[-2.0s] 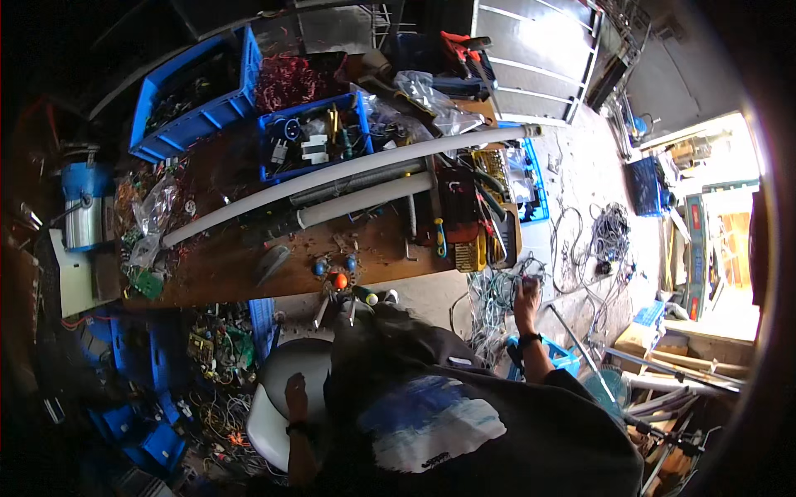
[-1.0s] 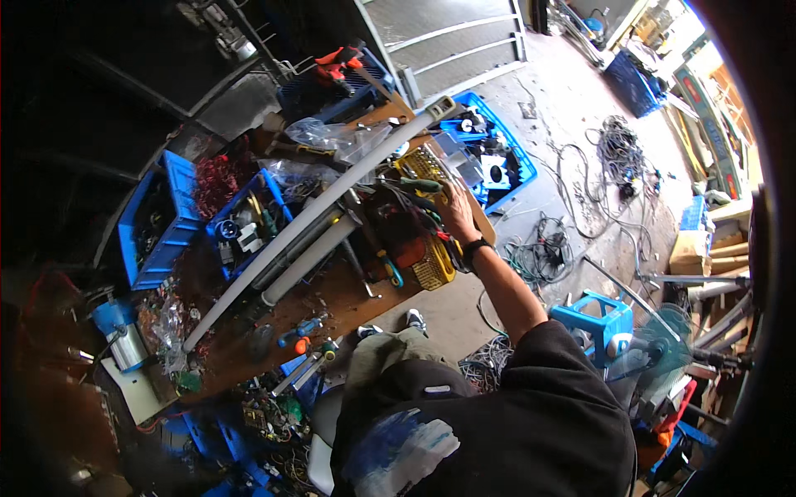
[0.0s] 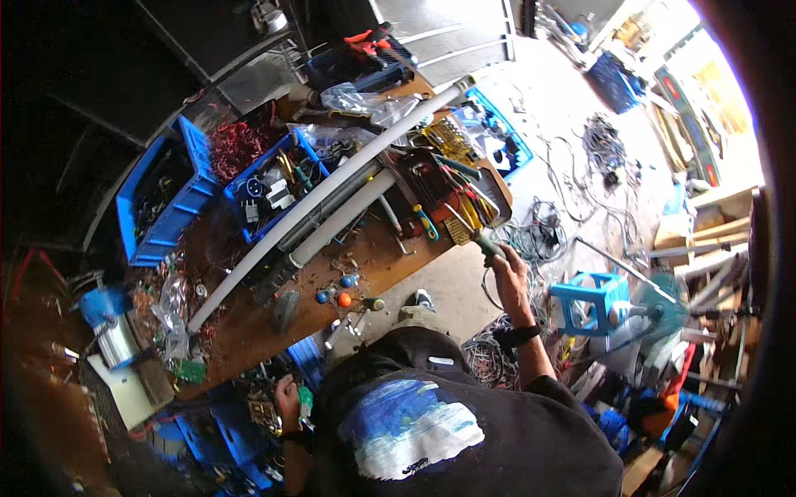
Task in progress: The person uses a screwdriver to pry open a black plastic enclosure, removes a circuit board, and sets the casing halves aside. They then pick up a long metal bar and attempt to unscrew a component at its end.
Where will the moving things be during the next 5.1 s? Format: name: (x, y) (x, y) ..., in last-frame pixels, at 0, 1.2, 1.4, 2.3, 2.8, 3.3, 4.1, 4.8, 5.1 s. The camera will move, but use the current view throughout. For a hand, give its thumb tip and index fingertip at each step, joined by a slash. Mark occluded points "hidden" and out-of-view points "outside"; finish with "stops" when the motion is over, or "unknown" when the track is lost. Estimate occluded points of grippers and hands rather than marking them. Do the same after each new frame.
green-handled screwdriver: (483, 242) (365, 331) (350, 324) (308, 341) (320, 333) (321, 343) stops
left hand: (292, 385)/(290, 377) (288, 320)/(268, 309) (283, 319)/(268, 306) (288, 316)/(271, 303) (291, 320)/(277, 309) (294, 320)/(279, 307) stops
right hand: (495, 260)/(490, 248) (382, 333)/(383, 322) (371, 325)/(367, 322) (319, 345)/(323, 334) (337, 331)/(336, 329) (335, 349)/(334, 340) (333, 355)/(328, 343) (339, 346)/(347, 332) (340, 347)/(346, 337)

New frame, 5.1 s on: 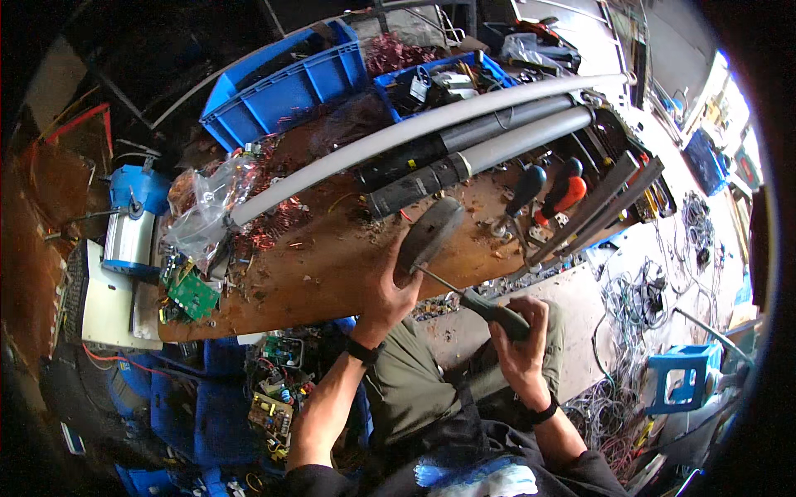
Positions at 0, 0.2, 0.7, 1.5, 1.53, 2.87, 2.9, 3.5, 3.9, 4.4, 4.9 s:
green-handled screwdriver: (476, 303) (481, 297) (489, 297) (493, 291) (494, 291) (481, 298) (481, 297) (482, 292) (484, 297) (474, 304) (531, 313)
left hand: (423, 267)/(404, 227) (423, 265)/(407, 226) (427, 265)/(409, 225) (428, 262)/(409, 221) (428, 263)/(410, 222) (419, 263)/(402, 223) (419, 263)/(402, 223) (422, 264)/(406, 221) (419, 263)/(405, 221) (423, 263)/(402, 221) (404, 263)/(393, 245)
right hand: (491, 324)/(516, 301) (512, 309)/(522, 291) (514, 312)/(527, 288) (514, 301)/(525, 283) (514, 303)/(526, 283) (503, 312)/(522, 288) (504, 311)/(524, 288) (500, 309)/(525, 281) (506, 308)/(526, 281) (493, 320)/(504, 295) (540, 327)/(554, 308)

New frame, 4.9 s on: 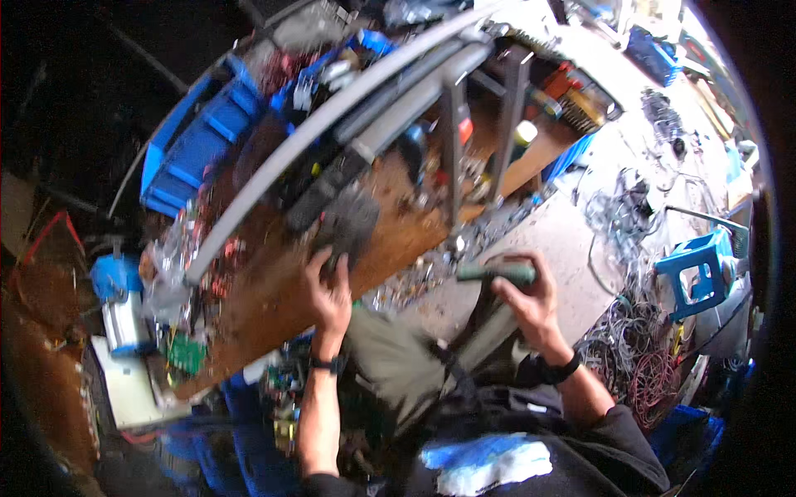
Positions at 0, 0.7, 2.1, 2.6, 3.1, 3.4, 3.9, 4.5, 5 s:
green-handled screwdriver: (479, 272) (443, 293) (471, 306) (475, 304) (492, 296) (485, 272) (468, 292) (428, 303) (429, 302)
black oval plastic enclosure: (347, 227) (380, 302) (427, 292) (427, 289) (431, 282) (421, 282) (344, 269) (343, 261) (342, 262)
left hand: (342, 264)/(323, 251) (342, 328)/(337, 319) (387, 305)/(380, 293) (388, 301)/(379, 292) (384, 292)/(363, 275) (408, 310)/(398, 290) (337, 289)/(322, 275) (350, 274)/(317, 254) (348, 281)/(321, 266)
right hand: (493, 284)/(504, 260) (411, 306)/(415, 288) (454, 322)/(464, 289) (456, 321)/(469, 280) (468, 310)/(477, 274) (464, 293)/(465, 276) (494, 281)/(496, 265) (446, 314)/(461, 293) (447, 310)/(461, 290)

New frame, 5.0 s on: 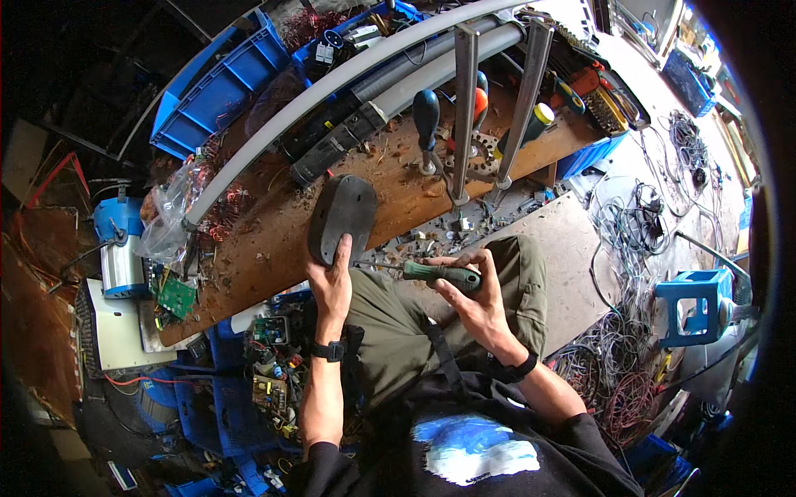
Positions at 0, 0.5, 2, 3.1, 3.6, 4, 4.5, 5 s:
green-handled screwdriver: (423, 272) (427, 274) (428, 269) (421, 274) (431, 271) (449, 257) (455, 247) (470, 243)
black oval plastic enclosure: (342, 220) (342, 222) (349, 223) (340, 222) (354, 218) (363, 211) stops
left hand: (346, 239)/(320, 221) (348, 246)/(335, 235) (359, 242)/(335, 232) (348, 239)/(325, 228) (366, 236)/(349, 225) (375, 231)/(351, 217) (381, 225)/(351, 207) (385, 230)/(349, 206)
right hand: (440, 283)/(458, 265) (450, 275)/(453, 270) (457, 265)/(458, 268) (448, 277)/(451, 274) (461, 272)/(464, 258) (479, 257)/(481, 245) (483, 243)/(484, 233) (494, 254)/(498, 229)

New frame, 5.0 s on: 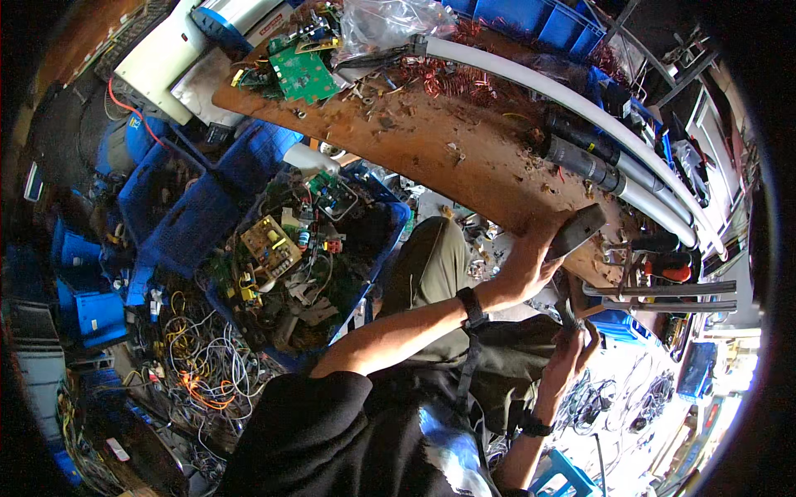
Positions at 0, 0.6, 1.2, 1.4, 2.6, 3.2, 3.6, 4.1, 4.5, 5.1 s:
green-handled screwdriver: (566, 312) (565, 320) (545, 308) (550, 304) (561, 304) (549, 302) (559, 307) (563, 308) (560, 304) (557, 304)
black oval plastic enclosure: (576, 231) (577, 234) (558, 228) (549, 222) (539, 213) (539, 213) (540, 213) (540, 214) stops
left hand: (562, 254)/(569, 215) (563, 261)/(575, 212) (553, 251)/(548, 228) (544, 244)/(535, 216) (536, 234)/(524, 195) (536, 234)/(525, 197) (536, 234)/(524, 196) (537, 235)/(525, 196) (540, 237)/(530, 200) (540, 238)/(534, 207)
right hand: (576, 336)/(587, 323) (577, 341)/(582, 329) (561, 327)/(564, 321) (560, 323)/(568, 315) (563, 322)/(579, 313) (557, 318)/(563, 311) (565, 321)/(579, 312) (567, 324)/(579, 313) (563, 321)/(580, 310) (560, 323)/(576, 308)

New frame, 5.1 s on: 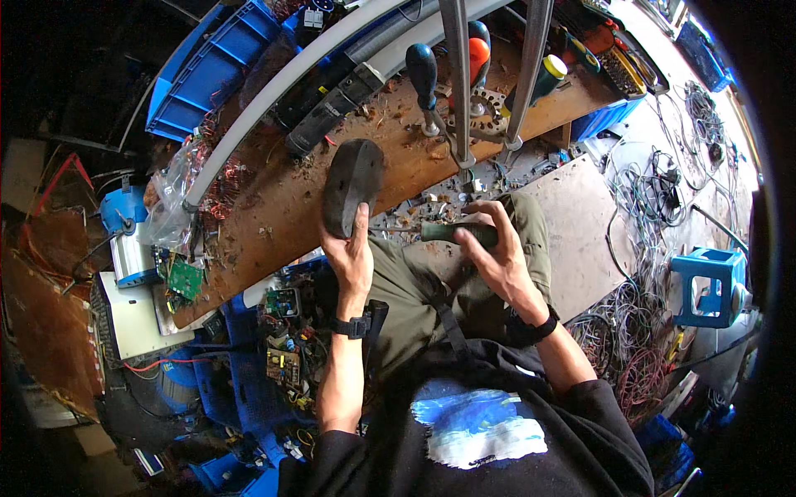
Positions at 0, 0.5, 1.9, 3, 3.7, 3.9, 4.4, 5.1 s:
green-handled screwdriver: (437, 231) (436, 233) (439, 202) (459, 200) (452, 201) (452, 207) (453, 206) (470, 199)
black oval plastic enclosure: (352, 188) (352, 188) (348, 225) (354, 221) (352, 222) (353, 222) (355, 221) (361, 220)
left hand: (363, 208)/(340, 192) (362, 207)/(337, 190) (349, 247)/(325, 227) (366, 246)/(338, 207) (367, 245)/(335, 209) (364, 244)/(334, 208) (365, 245)/(333, 209) (374, 244)/(342, 210)
right hand: (456, 242)/(467, 206) (453, 240)/(467, 208) (459, 228)/(492, 189) (502, 188)/(497, 207) (478, 223)/(482, 203) (481, 207)/(479, 204) (483, 212)/(490, 192) (506, 206)/(513, 190)

